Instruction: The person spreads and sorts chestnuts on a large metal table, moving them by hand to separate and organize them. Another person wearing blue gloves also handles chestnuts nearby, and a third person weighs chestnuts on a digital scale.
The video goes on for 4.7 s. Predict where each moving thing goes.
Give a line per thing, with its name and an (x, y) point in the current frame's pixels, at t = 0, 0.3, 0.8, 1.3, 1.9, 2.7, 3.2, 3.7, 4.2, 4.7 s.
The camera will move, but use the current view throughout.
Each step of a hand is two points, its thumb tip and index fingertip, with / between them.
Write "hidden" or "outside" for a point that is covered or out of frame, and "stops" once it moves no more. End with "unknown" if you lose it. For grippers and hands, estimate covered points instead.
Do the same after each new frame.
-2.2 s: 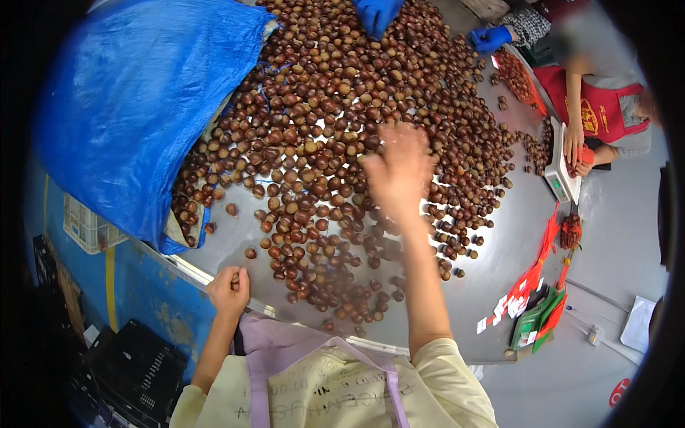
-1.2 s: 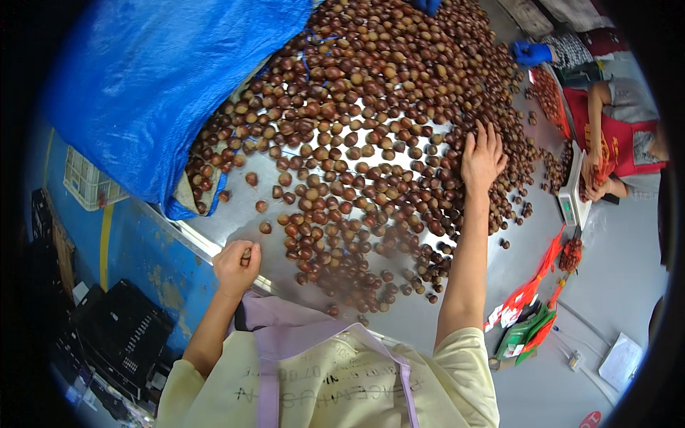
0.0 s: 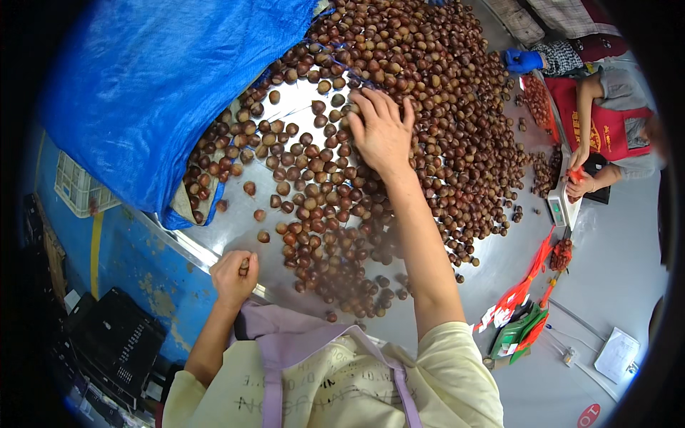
pile of loose chestnuts: (385, 139) (384, 146) (383, 152) (394, 156) stops
small handful of chestnuts: (244, 266) (244, 265) (243, 262) (242, 259) (243, 255) (243, 254) (244, 254) (239, 254) (234, 250) (227, 246)
thin blue plastic string: (348, 71) hidden hidden hidden hidden (417, 259) (407, 308) (362, 300) (296, 253) (296, 253)
left hand: (253, 254)/(249, 259) (252, 253)/(249, 258) (252, 250)/(248, 256) (251, 248)/(247, 253) (254, 246)/(249, 251) (254, 245)/(250, 250) (254, 245)/(249, 249) (251, 244)/(247, 247) (246, 240)/(244, 243) (238, 236)/(235, 239)
right hand: (353, 114)/(356, 97) (403, 136)/(417, 114) (423, 162)/(446, 143) (304, 227)/(302, 200) (349, 259)/(362, 254) (454, 267)/(451, 263) (505, 316)/(502, 310) (412, 317)/(412, 318) (388, 324)/(382, 319) (490, 280)/(498, 281)

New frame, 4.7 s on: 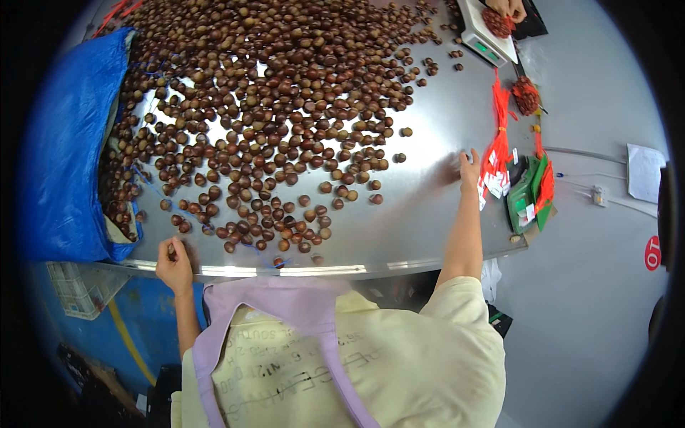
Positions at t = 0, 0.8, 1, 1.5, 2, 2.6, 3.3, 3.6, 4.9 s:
pile of loose chestnuts: (268, 102) (263, 91) (261, 85) (260, 87) (251, 107) (255, 106) (253, 88) (261, 81) (264, 52)
small handful of chestnuts: (171, 251) (175, 252) (176, 251) (178, 252) (177, 250) (176, 251) (175, 253) hidden (221, 239)
left hand: (175, 238)/(175, 243) (179, 238)/(179, 244) (179, 238)/(180, 244) (182, 238)/(181, 243) (181, 237)/(180, 242) (179, 237)/(179, 243) (176, 237)/(178, 244) (164, 232)/(172, 232) (223, 217)/(234, 209)
right hand: (461, 152)/(471, 150) (379, 121)/(387, 112) (379, 121)/(388, 112) (380, 121)/(389, 112) (336, 89)/(343, 75) (361, 194)/(390, 167) (306, 166)/(310, 155) (300, 170)/(309, 159) (347, 80)/(358, 79)

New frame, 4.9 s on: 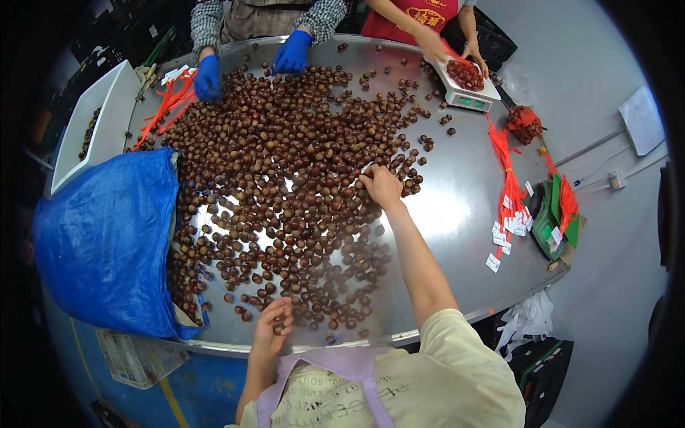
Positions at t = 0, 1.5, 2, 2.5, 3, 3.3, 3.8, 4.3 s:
pile of loose chestnuts: (289, 166) (277, 182) (277, 182) (277, 182) (285, 171) (288, 174) (279, 184) (283, 178)
small handful of chestnuts: (278, 323) (282, 304) (95, 186) hidden hidden hidden hidden hidden
left hand: (278, 306)/(287, 299) (264, 295)/(278, 283) (70, 194)/(89, 175) (149, 260)/(151, 256) (220, 322)/(223, 326) (218, 322)/(221, 325) (215, 325)/(220, 329) (215, 327)/(218, 330)
right hand: (361, 177)/(370, 174) (414, 243)/(413, 236) (419, 245)/(416, 244) (414, 248)/(410, 247) (356, 229)/(367, 214) (349, 200)/(354, 192) (333, 169)/(335, 157) (400, 176)/(407, 169)

